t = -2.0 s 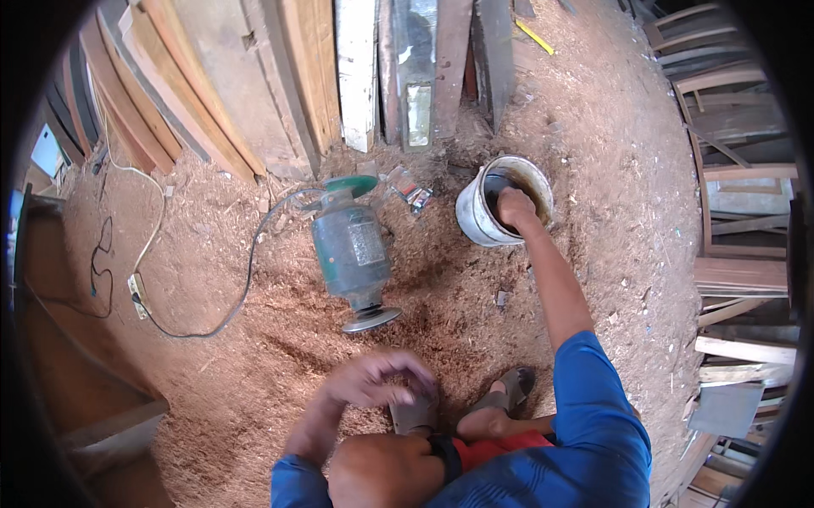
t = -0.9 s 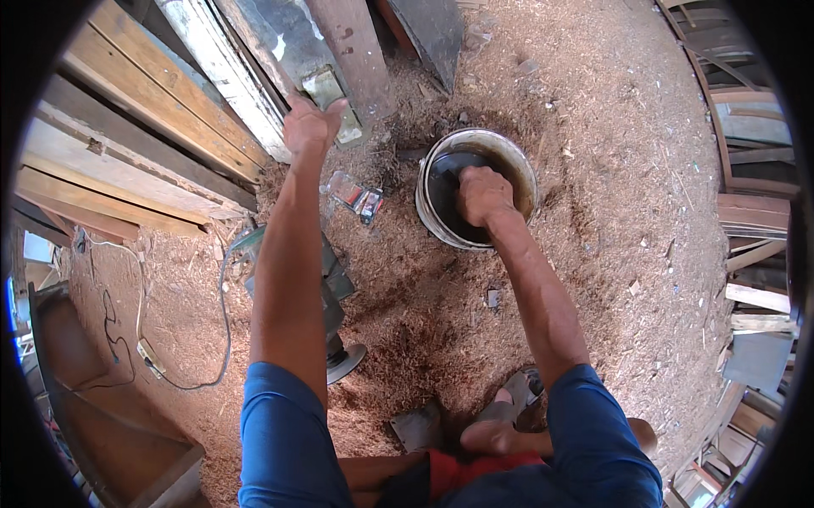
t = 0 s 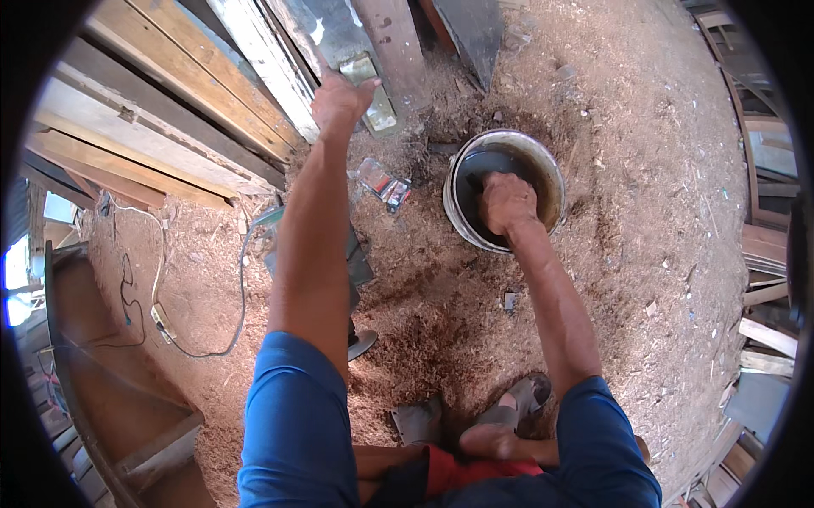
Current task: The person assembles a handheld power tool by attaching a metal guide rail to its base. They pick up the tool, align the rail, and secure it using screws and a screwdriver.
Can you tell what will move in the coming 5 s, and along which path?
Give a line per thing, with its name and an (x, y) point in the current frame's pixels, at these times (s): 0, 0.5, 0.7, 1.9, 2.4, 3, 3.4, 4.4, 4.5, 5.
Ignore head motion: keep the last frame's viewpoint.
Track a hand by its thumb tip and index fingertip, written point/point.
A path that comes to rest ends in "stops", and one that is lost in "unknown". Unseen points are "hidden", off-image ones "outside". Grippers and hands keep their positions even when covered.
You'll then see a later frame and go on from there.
small metal planer blade holder: hidden (480, 159) (499, 176) (606, 295) (576, 435) outside outside (412, 396) (405, 385) (304, 483)
left hand: (378, 83)/(327, 83) (216, 162)/(203, 131) (197, 302)/(189, 290) (341, 459)/(341, 414) outside outside outside (415, 411)/(427, 401) (397, 387)/(405, 377) (318, 493)/(313, 487)
right hand: (492, 199)/(490, 193) (487, 179)/(491, 174) (487, 174)/(494, 158) (605, 297)/(607, 287) (566, 447)/(572, 428) outside (704, 360)/(710, 344) (532, 415)/(535, 364) (515, 421)/(517, 372) (568, 486)/(577, 476)

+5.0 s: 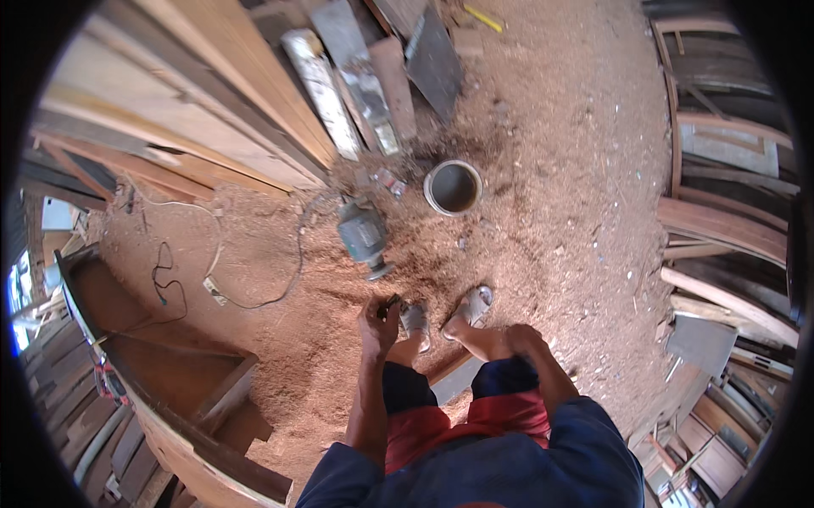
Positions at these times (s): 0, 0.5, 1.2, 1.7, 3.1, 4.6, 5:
small metal planer blade holder: (388, 305) (352, 360) (417, 362) (446, 349) (509, 365) (528, 382) (522, 375)
short grey wooden plank: (454, 378) (454, 378) (454, 378) (454, 378) (457, 368) (540, 340) (531, 340)
left hand: (395, 306)/(391, 307) (355, 367)/(344, 351) (413, 403)/(398, 389) (504, 444)/(503, 444) (409, 392)/(412, 409) (525, 384)/(524, 376) (517, 387)/(518, 378)
right hand: (506, 339)/(512, 338) (452, 328)/(449, 301) (443, 365)/(440, 364) (455, 351)/(456, 348) (516, 370)/(517, 368) (536, 384)/(535, 383) (524, 379)/(521, 375)

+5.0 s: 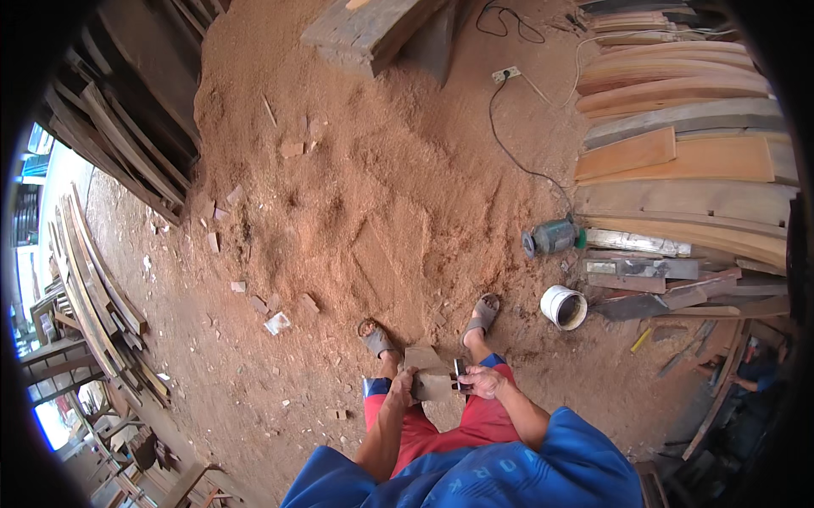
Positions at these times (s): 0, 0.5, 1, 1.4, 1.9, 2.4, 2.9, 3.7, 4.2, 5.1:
small metal planer blade holder: (458, 375) (514, 331) (587, 275) (586, 245) (581, 212) (599, 227) (575, 266) (593, 213) (615, 165) (583, 58)
short grey wooden plank: (429, 373) (414, 318) (403, 196) (427, 163) (481, 138) (567, 129) (582, 136) (617, 149) (612, 143) (612, 143)
left hand: (417, 369)/(419, 368) (391, 321)/(400, 317) (383, 187)/(394, 190) (406, 145)/(419, 154) (470, 121)/(473, 131) (571, 116)/(566, 120) (600, 133)/(587, 131) (613, 133)/(605, 127) (491, 124)/(475, 127) (504, 25)/(488, 28)
right hand: (458, 377)/(454, 373) (509, 333)/(505, 330) (581, 280)/(579, 278) (580, 242)/(579, 245) (578, 206)/(577, 213) (599, 221)/(597, 229) (580, 248)/(575, 257) (597, 203)/(594, 208) (617, 165)/(616, 171) (592, 62)/(595, 64)

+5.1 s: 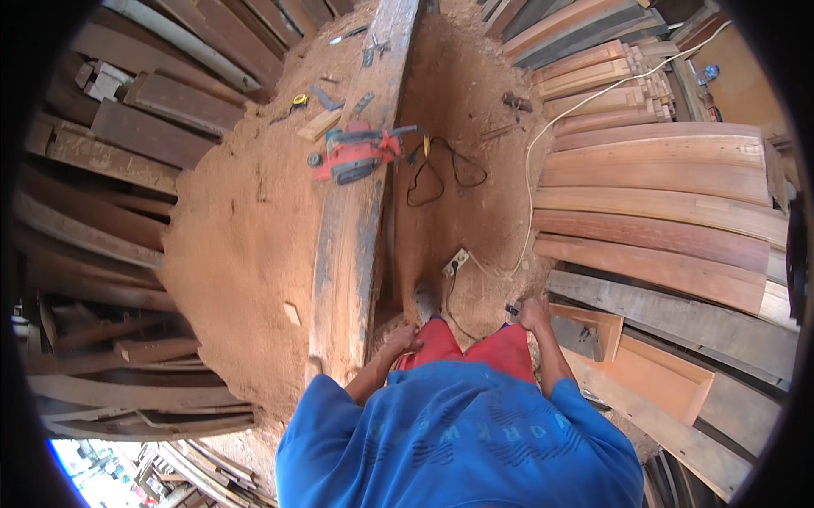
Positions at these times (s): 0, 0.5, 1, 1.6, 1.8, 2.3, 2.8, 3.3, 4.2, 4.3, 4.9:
small metal planer blade holder: (514, 309) (476, 223) (409, 114) (378, 95) (383, 95) (381, 84) stops
white power strip: (455, 263) (455, 263) (455, 263) (455, 263) (455, 263) (455, 263) (455, 263) (455, 263) (492, 248) (485, 252) (434, 223)
black plug with cord: (454, 264) (454, 264) (454, 264) (454, 264) (454, 264) (454, 264) (454, 264) (454, 264) (494, 254) (489, 257) (506, 264)
left hand: (425, 336)/(413, 329) (478, 230)/(477, 230) (410, 114)/(409, 115) (381, 94)/(374, 100) (384, 95)/(378, 99) (422, 66)/(420, 62) (422, 258)/(418, 234) (435, 252)/(424, 239) (443, 257)/(436, 246) (454, 245)/(446, 232) (468, 215)/(461, 217)
right hand: (523, 312)/(528, 311) (480, 235)/(474, 232) (525, 254)/(530, 246) (508, 299)/(504, 311) (497, 274)/(492, 290) (487, 268)/(486, 284) (511, 272)/(516, 274) (492, 271)/(494, 277) (494, 252)/(496, 253) (490, 254)/(493, 254) (508, 263)/(512, 261)

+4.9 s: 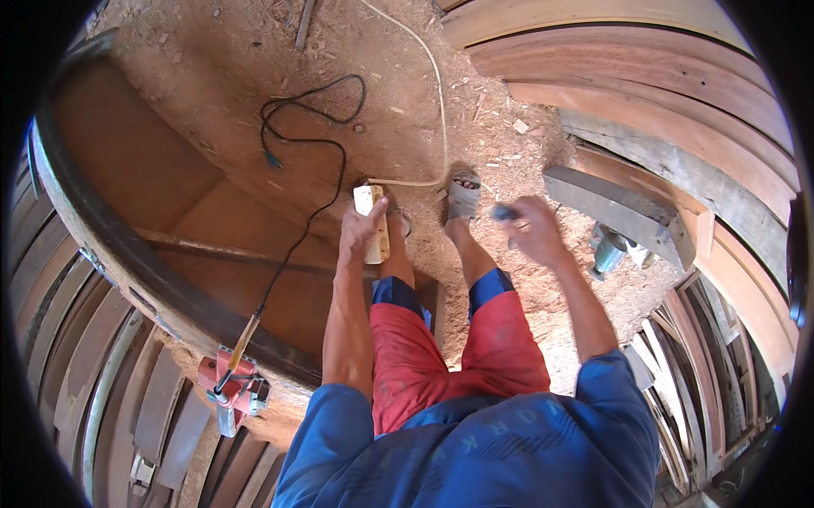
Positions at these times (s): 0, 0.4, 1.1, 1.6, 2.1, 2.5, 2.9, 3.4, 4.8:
white power strip: (371, 224) (416, 176) (351, 154) stops
black plug with cord: (504, 212) (544, 141) stops
red electric planer: (234, 387) (234, 387) (234, 387) (234, 387) (234, 387) (234, 387) (234, 387) (230, 371) (237, 390)
left hand: (394, 200)/(390, 200) (419, 193)/(383, 172) (421, 329)/(416, 301) (388, 338)/(373, 311) (411, 331)/(395, 298) (401, 357)/(384, 321) (405, 358)/(378, 325) (225, 372)/(203, 368) (265, 396)/(219, 399)
right hand: (506, 224)/(510, 212) (534, 264)/(531, 267) (461, 290)/(437, 278) (536, 291)/(534, 300) (497, 248)/(498, 246) (533, 229)/(534, 232) (488, 268)/(496, 257) (508, 216)/(515, 214) (432, 310)/(446, 297)

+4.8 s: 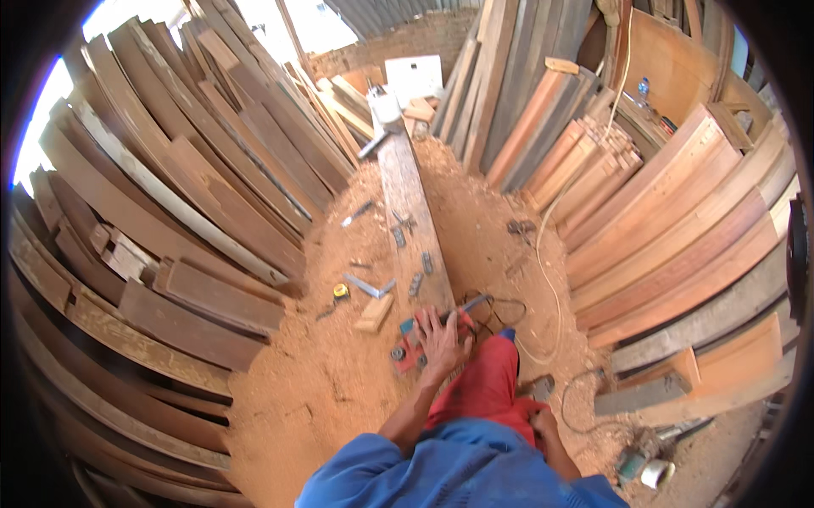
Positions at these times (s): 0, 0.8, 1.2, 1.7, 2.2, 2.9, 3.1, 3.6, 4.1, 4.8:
metal try square: (371, 290) (371, 290) (371, 290) (371, 290) (368, 294) (342, 289) (360, 278) (554, 375) (578, 379) (537, 359)
red electric planer: (430, 339) (428, 339) (428, 339) (428, 339) (428, 339) (428, 339) (428, 339) (428, 339) (438, 340) (455, 341)
left hand: (467, 341)/(453, 312) (493, 390)/(490, 358) (470, 388)/(482, 370) (381, 301)/(377, 297) (388, 302)/(379, 298) (368, 295)/(362, 293) (390, 299)/(381, 290) (498, 361)/(496, 338) (436, 333)/(431, 313) (429, 352)/(434, 339)
right hand: (530, 410)/(536, 413) (560, 426)/(562, 432) (551, 419)/(554, 426) (557, 427)/(558, 432) (556, 438)/(558, 445) (542, 392)/(552, 389) (473, 340)/(486, 322) (584, 358)/(580, 347) (569, 371)/(567, 371) (527, 355)/(529, 353)

